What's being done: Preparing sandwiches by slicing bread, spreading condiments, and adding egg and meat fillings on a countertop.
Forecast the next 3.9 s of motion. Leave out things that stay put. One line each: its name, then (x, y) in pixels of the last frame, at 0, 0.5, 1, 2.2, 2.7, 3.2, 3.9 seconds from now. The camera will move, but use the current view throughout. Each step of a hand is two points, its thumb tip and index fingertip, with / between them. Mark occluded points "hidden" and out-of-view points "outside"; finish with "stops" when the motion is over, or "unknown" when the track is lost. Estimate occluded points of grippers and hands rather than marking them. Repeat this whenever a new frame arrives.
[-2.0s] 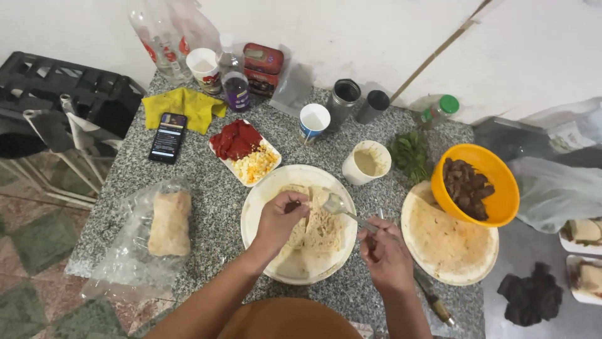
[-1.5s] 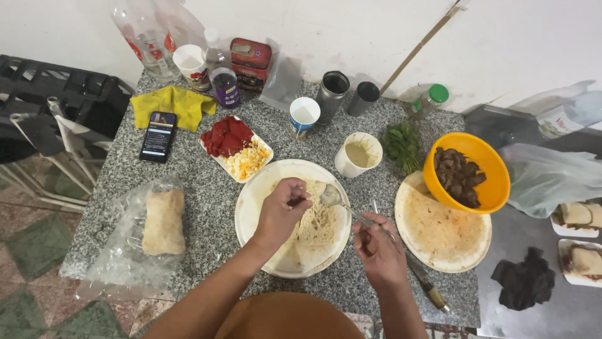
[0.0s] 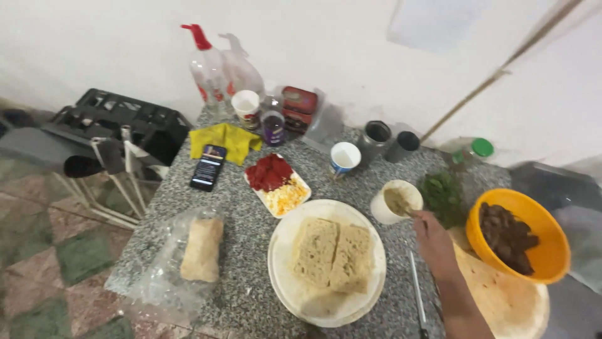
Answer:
metal spoon: (404, 208) (412, 215) (432, 239) (445, 280) (432, 267) (422, 257) (408, 200)
split-open bread roll: (333, 256) (333, 256) (333, 256) (338, 272) (335, 265) (331, 264) (340, 265)
left hand: (350, 314)/(362, 295) (274, 278)/(280, 264) (317, 315)/(321, 313) (303, 289)/(317, 268) (331, 284)/(331, 280) (343, 309)/(348, 283) (319, 309)/(312, 264)
right hand: (417, 219)/(414, 214) (422, 231)/(418, 220) (454, 273)/(446, 260) (477, 316)/(467, 299) unknown

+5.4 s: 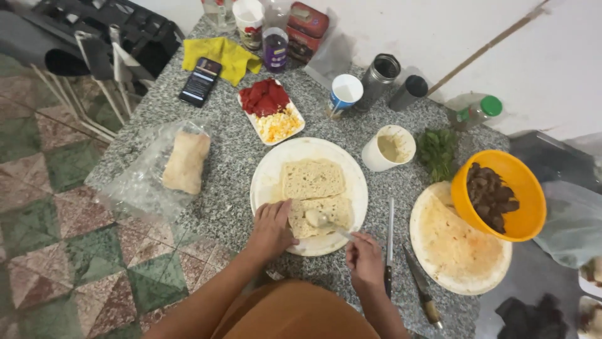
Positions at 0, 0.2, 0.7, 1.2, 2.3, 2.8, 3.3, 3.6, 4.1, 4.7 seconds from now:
metal spoon: (332, 226) (320, 222) (318, 228) (345, 225) (318, 239) (314, 224) (326, 222) (318, 237) (312, 222) (338, 223)
right hand: (356, 239)/(352, 234) (344, 235)/(340, 230) (336, 254)/(329, 239) (354, 254)/(352, 233) (343, 266)/(330, 246) (332, 248)/(323, 228) (340, 243)/(331, 222) (337, 252)/(327, 238) (335, 246)/(322, 226) (350, 248)/(343, 231)

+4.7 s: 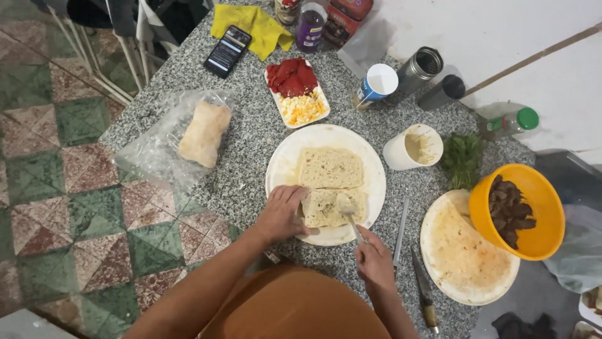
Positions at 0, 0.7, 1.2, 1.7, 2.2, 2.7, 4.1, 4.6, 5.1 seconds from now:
metal spoon: (351, 218) (367, 227) (422, 149) (428, 164) (376, 225) (359, 235) (357, 219) (375, 222) (340, 223)
right hand: (361, 246)/(355, 227) (383, 249)/(376, 237) (430, 157)/(427, 158) (450, 186)/(447, 181) (400, 244)/(392, 236) (379, 257)/(372, 251) (373, 236)/(368, 229) (389, 244)/(386, 235) (360, 243)/(355, 236)

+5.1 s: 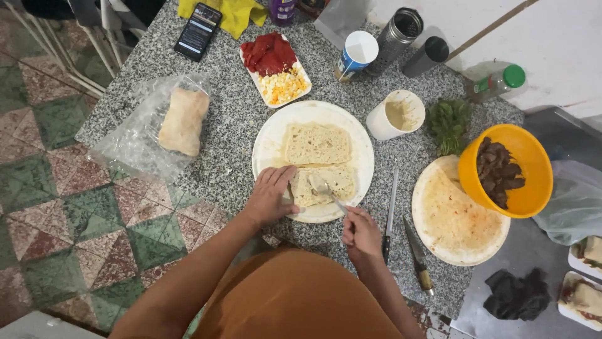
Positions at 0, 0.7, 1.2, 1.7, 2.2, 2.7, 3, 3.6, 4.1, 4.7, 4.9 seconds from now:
metal spoon: (332, 198) (344, 195) (350, 209) (363, 216) (321, 192) (317, 197) (356, 193) (341, 212) (322, 209) stops
right hand: (353, 215)/(348, 208) (357, 223)/(354, 205) (366, 233)/(359, 218) (374, 242)/(369, 233) (342, 206)/(336, 197) (337, 217)/(329, 203) (365, 216)/(361, 202) (356, 235)/(351, 220) (344, 236)/(338, 220) (351, 238)/(341, 225) (344, 233)/(337, 220)

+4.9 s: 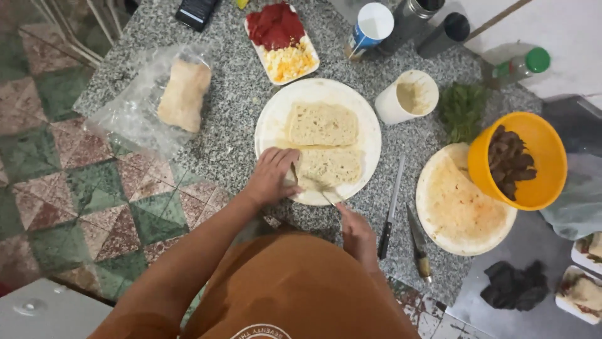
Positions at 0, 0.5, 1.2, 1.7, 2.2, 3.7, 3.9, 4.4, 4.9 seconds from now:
metal spoon: (324, 194) (371, 194) (371, 190) (434, 106) (418, 96) (368, 191) (362, 190) (385, 190) (446, 97)
right hand: (345, 216)/(339, 203) (381, 222)/(378, 207) (383, 218)/(380, 205) (452, 124)/(451, 116) (431, 102)/(424, 103) (376, 216)/(372, 204) (369, 219)/(367, 206) (397, 222)/(387, 222) (472, 107)/(471, 102)

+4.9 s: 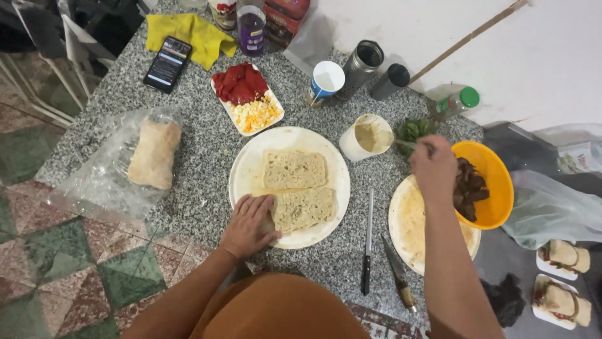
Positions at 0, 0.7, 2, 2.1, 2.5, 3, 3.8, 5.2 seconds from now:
metal spoon: (395, 141) (375, 128) (345, 208) (344, 209) (318, 220) (334, 215) (349, 237) (351, 243)
left hand: (284, 237)/(273, 197) (284, 235)/(274, 197) (281, 238)/(270, 198) (282, 238)/(271, 199) (282, 237)/(271, 198) (281, 238)/(271, 199) (320, 228)/(323, 189) (324, 226)/(321, 186)
right hand: (418, 149)/(416, 144) (389, 125)/(387, 126) (366, 225)/(360, 216) (362, 229)/(358, 219) (333, 239)/(328, 228) (351, 237)/(347, 226) (362, 265)/(357, 256) (365, 269)/(357, 254)

